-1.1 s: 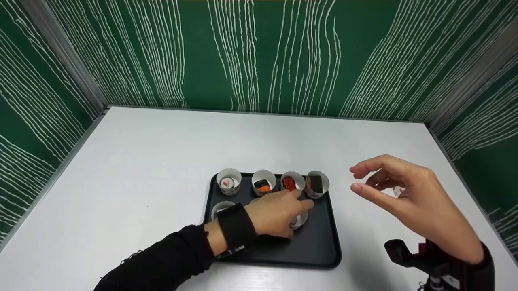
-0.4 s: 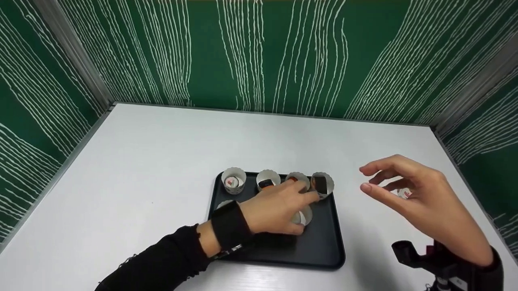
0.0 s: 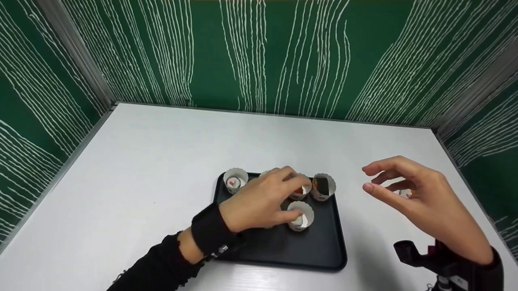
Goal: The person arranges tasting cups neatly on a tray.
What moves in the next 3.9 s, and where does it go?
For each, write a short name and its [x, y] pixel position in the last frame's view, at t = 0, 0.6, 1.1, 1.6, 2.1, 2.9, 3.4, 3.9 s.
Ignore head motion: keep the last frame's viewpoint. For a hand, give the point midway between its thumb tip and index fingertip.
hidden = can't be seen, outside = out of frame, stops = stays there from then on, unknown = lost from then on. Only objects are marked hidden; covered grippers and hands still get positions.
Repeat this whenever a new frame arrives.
paper cup with orange-centered square sushi: [405, 194] [405, 194] [405, 194] [405, 194] [409, 189] [403, 190] [384, 184] [350, 180]
left hand: [316, 197] [283, 184] [273, 183] [269, 181] [262, 177] [260, 174] [263, 168] [270, 174]
right hand: [374, 178] [365, 172] [395, 175] [428, 183] [423, 187] [417, 189] [398, 184] [369, 183]

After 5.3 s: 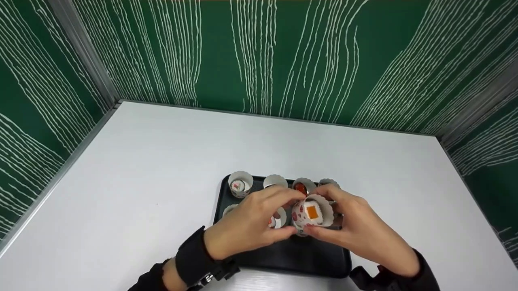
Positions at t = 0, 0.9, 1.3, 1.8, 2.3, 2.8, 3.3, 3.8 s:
paper cup with orange-centered square sushi: [312, 213] [294, 211] [290, 214] [290, 216] [297, 217] [321, 219] [342, 223] hidden
left hand: [311, 212] [307, 208] [309, 212] [308, 216] [316, 218] [339, 221] [353, 228] unknown
right hand: [315, 211] [317, 212] [316, 217] [323, 215] [351, 203] [371, 196] [377, 194] unknown

